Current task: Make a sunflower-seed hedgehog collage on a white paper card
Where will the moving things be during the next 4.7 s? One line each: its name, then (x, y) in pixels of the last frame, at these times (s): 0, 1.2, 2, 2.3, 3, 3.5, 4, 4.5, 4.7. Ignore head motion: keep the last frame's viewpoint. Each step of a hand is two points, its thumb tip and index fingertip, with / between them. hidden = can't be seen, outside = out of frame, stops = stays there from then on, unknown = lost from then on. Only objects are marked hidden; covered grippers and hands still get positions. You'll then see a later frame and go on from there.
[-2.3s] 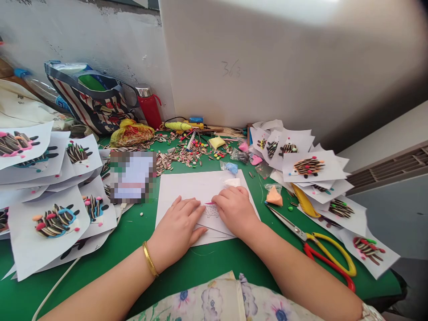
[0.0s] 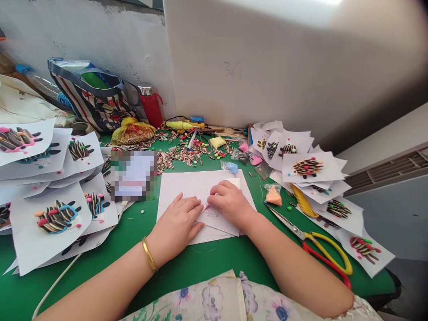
small pink sculpting stick: (208, 206) (212, 204) (215, 199) (214, 199) (213, 204) (212, 199) (207, 203) stops
spare white paper card: (219, 235) (219, 235) (219, 235) (219, 235) (221, 241) (216, 256) stops
left hand: (202, 222)/(207, 208) (203, 223)/(209, 210) (201, 226)/(205, 209) (206, 235)/(211, 218) (196, 222)/(197, 215) (199, 226)/(204, 216) (201, 224)/(206, 207) stops
right hand: (213, 199)/(208, 203) (218, 198)/(214, 201) (220, 199)/(220, 201) (220, 200)/(219, 201) (219, 205)/(222, 208) (220, 201)/(211, 199) (215, 204)/(208, 204) stops

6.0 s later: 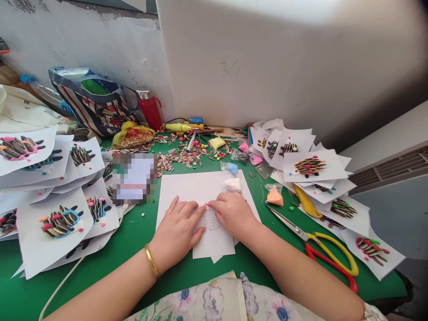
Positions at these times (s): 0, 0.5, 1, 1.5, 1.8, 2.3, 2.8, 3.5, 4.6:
white paper card with hedgehog outline: (212, 223) (212, 223) (212, 220) (204, 208) (201, 203) (207, 220) (202, 218) stops
small pink sculpting stick: (207, 205) (207, 200) (214, 198) (220, 190) (222, 188) (222, 191) (204, 207) (198, 212) (200, 207)
left hand: (202, 226)/(207, 208) (200, 225)/(204, 206) (199, 217)/(203, 193) (173, 202)/(181, 194) (173, 218)/(171, 204) (190, 242)/(195, 227) (190, 229)/(197, 217) (191, 233)/(199, 217) (195, 235)/(198, 211)
right hand: (216, 206)/(208, 205) (216, 204)/(209, 203) (220, 200)/(218, 201) (228, 194)/(222, 194) (228, 193)/(223, 191) (228, 195)/(224, 195) (213, 207)/(205, 207) (203, 209)/(199, 211) (209, 205)/(201, 206)

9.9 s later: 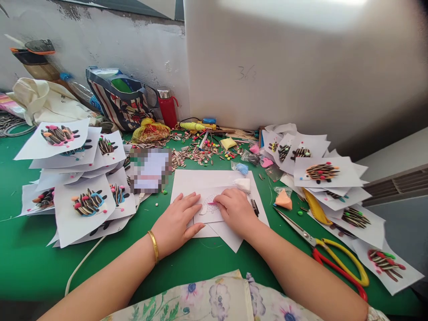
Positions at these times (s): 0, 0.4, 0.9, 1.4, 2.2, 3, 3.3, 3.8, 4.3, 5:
small pink sculpting stick: (213, 204) (212, 203) (212, 204) (213, 202) (212, 201) (205, 215) (205, 215) (210, 210) stops
left hand: (201, 224)/(204, 208) (202, 228)/(206, 211) (201, 228)/(206, 209) (200, 227)/(206, 212) (199, 225)/(204, 210) (200, 222)/(202, 212) (199, 223)/(202, 212) (199, 223)/(206, 215) stops
right hand: (219, 202)/(214, 203) (219, 201)/(215, 203) (219, 202)/(215, 202) (219, 201)/(214, 202) (218, 201)/(214, 202) (210, 212)/(211, 214) (211, 212)/(211, 214) (216, 210)/(215, 212) stops

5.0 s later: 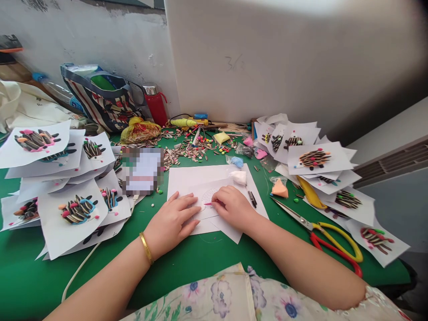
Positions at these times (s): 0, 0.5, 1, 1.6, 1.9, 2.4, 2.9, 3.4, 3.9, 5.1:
small pink sculpting stick: (210, 204) (207, 208) (203, 210) (206, 209) (203, 210) (214, 204) (209, 197) (217, 209) (211, 210) (208, 214)
left hand: (196, 220)/(203, 210) (196, 220)/(200, 207) (196, 220)/(200, 207) (196, 220)/(199, 207) (198, 219)/(200, 209) (198, 219)/(200, 208) (200, 223)/(205, 220) (203, 227)/(207, 214) (203, 226)/(207, 213) (200, 224)/(203, 219)
right hand: (214, 202)/(214, 205) (211, 205)/(210, 209) (207, 206)/(209, 209) (210, 207)/(210, 210) (209, 208)/(209, 212) (219, 202)/(219, 204) (214, 196)/(211, 199) (221, 209)/(222, 213) (218, 211)/(218, 215) (216, 215)/(216, 219)

